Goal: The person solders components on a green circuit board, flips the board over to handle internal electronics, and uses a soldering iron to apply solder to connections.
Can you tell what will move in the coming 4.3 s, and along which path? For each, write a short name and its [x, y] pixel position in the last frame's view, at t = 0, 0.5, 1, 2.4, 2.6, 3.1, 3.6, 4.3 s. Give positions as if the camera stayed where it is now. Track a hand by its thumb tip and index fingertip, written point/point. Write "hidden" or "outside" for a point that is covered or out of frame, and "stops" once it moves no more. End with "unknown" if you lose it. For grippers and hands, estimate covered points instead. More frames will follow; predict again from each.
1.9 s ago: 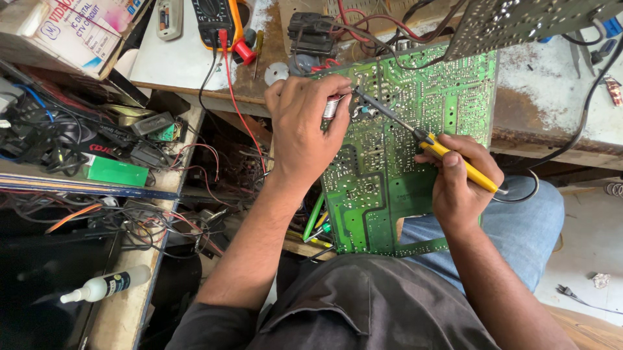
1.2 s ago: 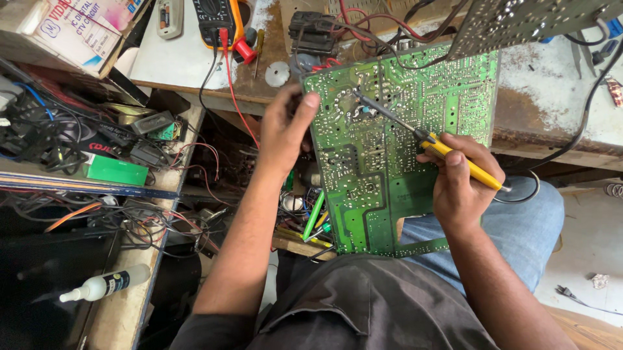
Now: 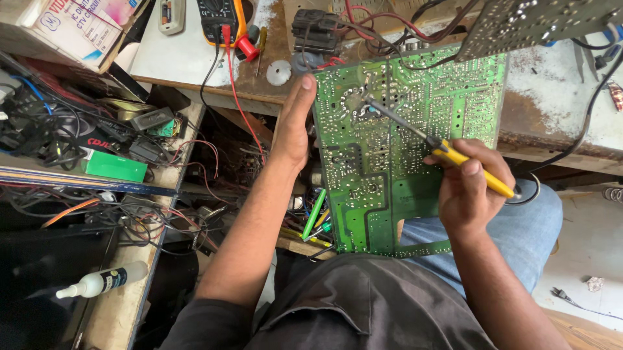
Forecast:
yellow-handled soldering iron: [443, 150] [440, 171] [434, 170] [433, 168] [432, 170] stops
small spool of solder wire: hidden hidden [276, 125] [338, 121] [339, 121] [342, 120] [346, 117] hidden
left hand: [306, 81]/[325, 69] [298, 94]/[302, 81] [290, 113]/[289, 99] [356, 115]/[352, 101] [356, 117]/[353, 99] [357, 116]/[359, 97] [359, 114]/[364, 92] [307, 115]/[317, 116]
right hand: [476, 166]/[462, 148] [457, 188]/[452, 172] [451, 186]/[447, 169] [440, 187]/[444, 171] [436, 188]/[444, 174] [430, 186]/[437, 171] stops

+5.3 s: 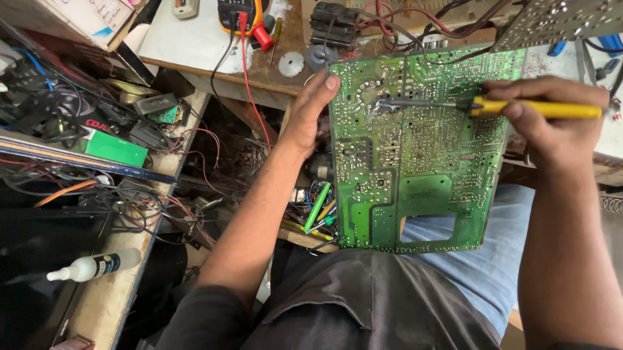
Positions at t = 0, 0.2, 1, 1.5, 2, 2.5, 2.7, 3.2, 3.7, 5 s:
yellow-handled soldering iron: [485, 107] [486, 94] [486, 78] [499, 105] [448, 170] [424, 172] [421, 171] [433, 172] [434, 172] [455, 149]
small spool of solder wire: hidden hidden hidden hidden hidden hidden hidden hidden [307, 100] [330, 121]
large green circuit board: [420, 153] [418, 151] [419, 149] [421, 151] [425, 148] [426, 149] [424, 148] [425, 148] [439, 148] [439, 148]
left hand: [332, 82]/[350, 66] [332, 81]/[348, 69] [336, 81]/[352, 73] [338, 82]/[353, 72] [338, 80]/[354, 68] [338, 80]/[352, 65] [338, 80]/[351, 67] [334, 83]/[346, 71] [314, 102]/[325, 81] [353, 104]/[347, 100]
right hand: [507, 106]/[505, 93] [512, 91]/[503, 86] [518, 64]/[501, 70] [538, 110]/[520, 102] [457, 183]/[463, 170] [431, 185]/[438, 172] [429, 185]/[436, 171] [440, 183]/[448, 172] [440, 187]/[446, 172] [468, 157]/[472, 145]

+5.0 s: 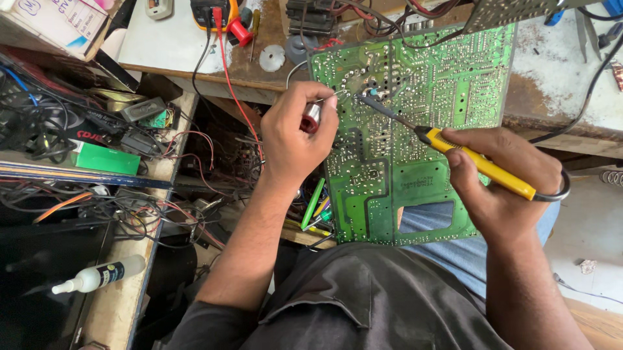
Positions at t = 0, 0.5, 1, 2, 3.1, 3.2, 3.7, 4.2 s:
yellow-handled soldering iron: [439, 139] [448, 128] [445, 132] [445, 139] [431, 154] [427, 156] [413, 173] [413, 172]
left hand: [332, 98]/[325, 94] [338, 102]/[336, 95] [343, 103]/[341, 97] [322, 99]/[316, 91] [337, 104]/[335, 94] [338, 104]/[336, 95] stops
right hand: [453, 146]/[457, 133] [465, 135]/[466, 118] [457, 143]/[460, 125] [462, 147]/[465, 137] [436, 175]/[443, 160] [432, 176]/[438, 164] [411, 197]/[412, 185] [412, 195]/[412, 184]

